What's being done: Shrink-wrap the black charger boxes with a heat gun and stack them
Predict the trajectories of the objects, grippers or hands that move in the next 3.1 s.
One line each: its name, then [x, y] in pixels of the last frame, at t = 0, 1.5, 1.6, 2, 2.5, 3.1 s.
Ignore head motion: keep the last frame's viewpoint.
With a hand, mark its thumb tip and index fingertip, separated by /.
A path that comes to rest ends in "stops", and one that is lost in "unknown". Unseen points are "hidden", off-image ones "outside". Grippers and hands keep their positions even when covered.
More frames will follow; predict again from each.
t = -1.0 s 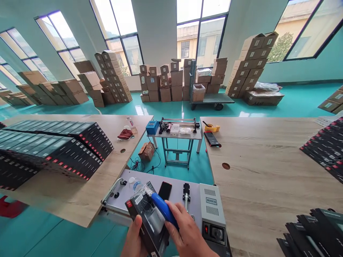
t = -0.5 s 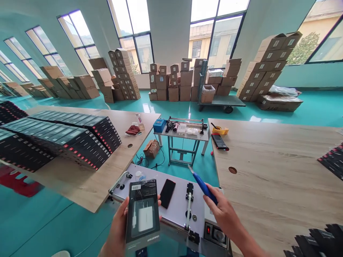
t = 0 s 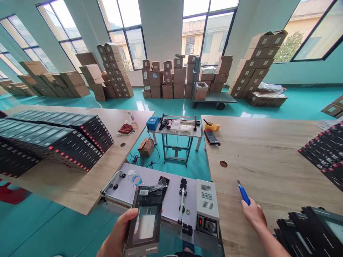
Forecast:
black charger box: [145, 221] [158, 237] [154, 234] [138, 220] [160, 235] [156, 237]
blue utility knife: [244, 194] [146, 197] [141, 189] [236, 193] [243, 195] [243, 195]
left hand: [139, 207]/[154, 204] [155, 203]/[170, 209] unknown
right hand: [242, 198]/[245, 197] [164, 200]/[153, 186] [163, 192]/[154, 178] [237, 196]/[240, 193] [168, 208]/[178, 211] [171, 239]/[181, 246]

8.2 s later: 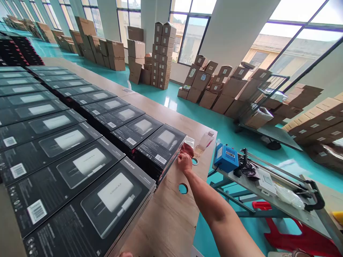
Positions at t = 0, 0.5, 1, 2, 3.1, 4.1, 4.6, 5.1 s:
clear shrink-wrap bag: [188, 143] [187, 145] [213, 174] hidden hidden outside outside outside
right hand: [179, 157]/[178, 157] [182, 150]/[182, 151] [214, 150]/[215, 154] unknown

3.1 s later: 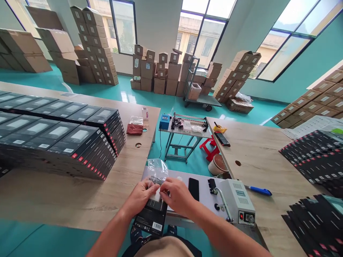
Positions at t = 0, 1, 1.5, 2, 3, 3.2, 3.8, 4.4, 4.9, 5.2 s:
black charger box: [153, 212] [131, 218] [134, 226] [145, 226] [141, 223] [140, 219] [135, 223] [135, 228] [135, 221] [130, 220]
clear shrink-wrap bag: [157, 172] [157, 179] [150, 191] [159, 190] [154, 192] [152, 188] [146, 189] [135, 186] [133, 195] [130, 209]
left hand: [158, 185]/[153, 194] [135, 203]/[137, 181] [144, 212]/[150, 198] [151, 206]/[151, 194] [145, 199]/[149, 192] [144, 197]/[146, 189] [137, 202]/[138, 195] [125, 214]/[131, 213] [127, 230]/[136, 223] [126, 222]/[134, 214]
right hand: [161, 195]/[162, 194] [164, 177]/[164, 178] [158, 189]/[157, 192] [166, 194]/[164, 195] [164, 197]/[164, 197] [162, 195]/[162, 198] [156, 201]/[155, 202] [139, 213]/[140, 207] [139, 205]/[134, 205] [141, 239]/[134, 232]

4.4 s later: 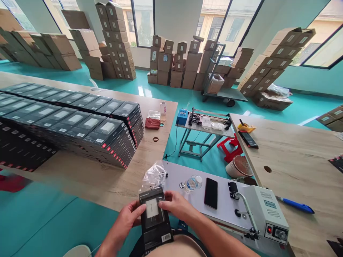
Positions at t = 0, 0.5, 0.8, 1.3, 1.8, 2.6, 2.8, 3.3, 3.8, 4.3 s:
black charger box: [155, 218] [156, 212] [151, 210] [142, 195] [165, 227] [185, 234] outside outside outside outside
clear shrink-wrap bag: [154, 179] [153, 187] [150, 199] [150, 206] [165, 220] [186, 225] [207, 249] outside outside outside
left hand: [147, 204]/[151, 203] [150, 220]/[156, 214] [147, 212]/[153, 205] [139, 200]/[150, 198] [160, 226]/[178, 192] [190, 199]/[192, 206] [197, 198]/[197, 205] [247, 250]/[242, 244] [250, 244]/[240, 237] [263, 250]/[255, 244]
right hand: [159, 205]/[159, 199] [161, 198]/[155, 197] [162, 230]/[155, 222] [162, 202]/[169, 208] [174, 209]/[177, 219] [209, 199]/[203, 191] outside/[211, 246] outside outside/[252, 248] outside

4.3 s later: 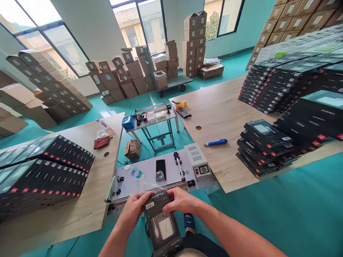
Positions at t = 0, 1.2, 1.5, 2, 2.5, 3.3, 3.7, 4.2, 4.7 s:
black charger box: [163, 224] [165, 219] [165, 221] [159, 226] [162, 238] [160, 227] [156, 215] stops
clear shrink-wrap bag: [160, 213] [162, 209] [162, 209] [155, 218] [160, 228] [159, 221] [156, 209] stops
left hand: [152, 194]/[158, 193] [151, 191]/[157, 191] [153, 193]/[158, 191] [144, 201]/[148, 201] [150, 209]/[153, 211] [144, 201]/[147, 199] [142, 216]/[147, 218] [152, 223]/[156, 220] [155, 223]/[159, 219]
right hand: [166, 214]/[161, 206] [165, 208]/[162, 201] [163, 179]/[163, 187] [163, 202]/[163, 203] [164, 229]/[164, 229] [162, 222]/[164, 219] [158, 212]/[160, 210] [159, 212]/[161, 211] [161, 211]/[163, 213]

